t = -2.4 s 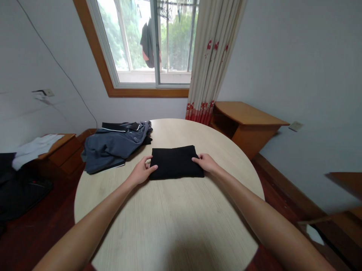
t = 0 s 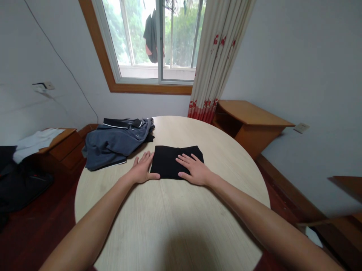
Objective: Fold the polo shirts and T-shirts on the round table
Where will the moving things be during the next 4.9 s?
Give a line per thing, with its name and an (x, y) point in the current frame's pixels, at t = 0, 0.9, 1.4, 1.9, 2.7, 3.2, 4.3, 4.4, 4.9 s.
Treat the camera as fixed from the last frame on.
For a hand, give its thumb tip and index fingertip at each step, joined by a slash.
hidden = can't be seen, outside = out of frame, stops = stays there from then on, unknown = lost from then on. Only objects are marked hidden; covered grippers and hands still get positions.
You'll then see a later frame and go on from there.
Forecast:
folded black T-shirt: (177, 162) (225, 138) stops
grey-blue polo shirt with black collar: (116, 143) (116, 143) (116, 143) (114, 143) (158, 165) (177, 189) (176, 174) (176, 174) (175, 170)
left hand: (159, 176)/(153, 153) (157, 167)/(157, 158) (157, 167)/(156, 158) (143, 150)/(142, 146) (182, 184)/(182, 184) (167, 186)/(162, 174) (160, 177)/(159, 153) (164, 172)/(164, 154) (153, 157)/(153, 146)
right hand: (178, 173)/(175, 158) (204, 146)/(206, 142) (189, 159)/(191, 152) (190, 161)/(192, 154) (188, 159)/(189, 146) (187, 163)/(183, 158) (191, 156)/(190, 149) (190, 158)/(189, 151) (197, 154)/(197, 153)

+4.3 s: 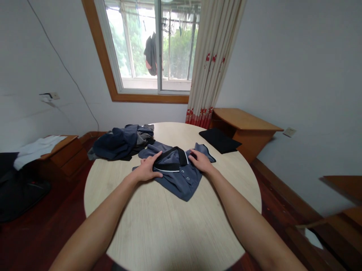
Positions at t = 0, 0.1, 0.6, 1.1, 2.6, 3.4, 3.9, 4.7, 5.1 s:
grey-blue polo shirt with black collar: (176, 173) (176, 173) (176, 168) (177, 168) (177, 170) (182, 151) (189, 103) (190, 175) (189, 185)
left hand: (162, 174)/(161, 153) (165, 170)/(165, 154) (157, 155)/(156, 146) (155, 156)/(158, 150) (164, 161)/(165, 155) (143, 128)/(142, 128) outside (173, 166)/(174, 157) (169, 182)/(169, 168)
right hand: (189, 156)/(188, 150) (189, 158)/(187, 152) (195, 153)/(195, 153) (201, 150)/(203, 152) (197, 156)/(197, 156) (236, 131)/(238, 129) outside (208, 149)/(208, 147) (218, 149)/(216, 147)

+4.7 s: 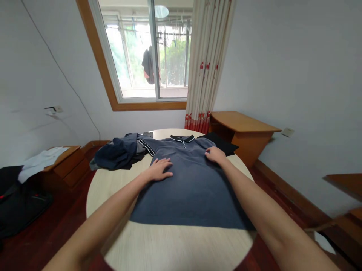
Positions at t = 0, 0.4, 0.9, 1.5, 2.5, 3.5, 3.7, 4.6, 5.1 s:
grey-blue polo shirt with black collar: (189, 181) (188, 191) (191, 193) (189, 189) (183, 175) (183, 184) (183, 184) (182, 205) (181, 206)
left hand: (172, 173)/(172, 164) (168, 190)/(168, 176) (168, 171)/(165, 171) (151, 144)/(148, 145) (167, 187)/(170, 176) (165, 198)/(164, 183) (158, 196)/(157, 182) (156, 251)/(154, 219) (174, 182)/(174, 173)
right hand: (205, 154)/(205, 152) (215, 154)/(214, 152) (218, 147)/(217, 147) (215, 147)/(216, 149) (196, 168)/(195, 163) (196, 188)/(198, 176) (209, 184)/(212, 174) (195, 185)/(199, 178) (172, 181)/(172, 169)

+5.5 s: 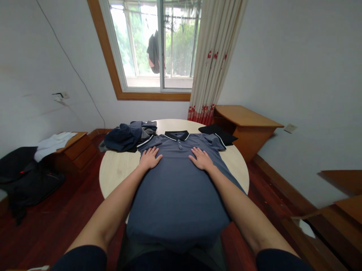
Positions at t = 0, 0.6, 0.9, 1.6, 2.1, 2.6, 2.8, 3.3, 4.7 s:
left hand: (163, 155)/(159, 149) (162, 165)/(158, 158) (153, 153)/(153, 149) (143, 157)/(141, 158) (140, 161)/(133, 162) (143, 160)/(138, 159) (143, 159)/(136, 159) (170, 147)/(167, 143) (147, 149)/(144, 150)
right hand: (190, 156)/(192, 150) (200, 163)/(203, 157) (215, 149)/(214, 146) (218, 152)/(224, 154) (216, 152)/(223, 153) (210, 153)/(214, 150) (207, 152)/(212, 150) (188, 147)/(190, 142) (198, 150)/(199, 146)

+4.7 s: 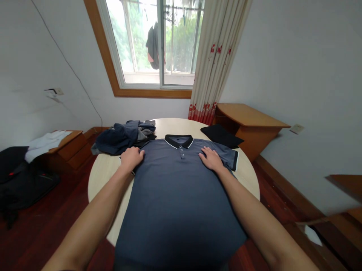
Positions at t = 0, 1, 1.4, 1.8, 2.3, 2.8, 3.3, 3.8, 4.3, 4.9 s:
left hand: (144, 152)/(140, 153) (147, 134)/(145, 136) (158, 149)/(156, 148) (157, 148)/(152, 143) (163, 154)/(159, 148) (160, 152)/(156, 147) (158, 152)/(158, 146) (160, 154)/(160, 148) stops

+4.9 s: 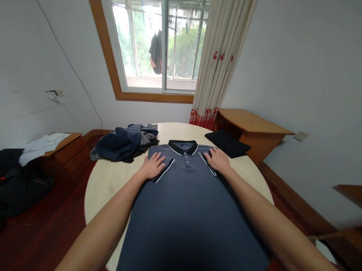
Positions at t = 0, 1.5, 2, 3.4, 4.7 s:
grey-blue polo shirt with black collar: (187, 202) (186, 197) (183, 185) (187, 196) (202, 200)
left hand: (165, 163)/(165, 157) (168, 150)/(163, 144) (166, 143)/(161, 138) (148, 197)/(150, 182) (171, 162)/(172, 159)
right hand: (205, 154)/(210, 152) (202, 150)/(205, 146) (197, 144)/(201, 140) (228, 182)/(225, 173) (212, 191)/(207, 184)

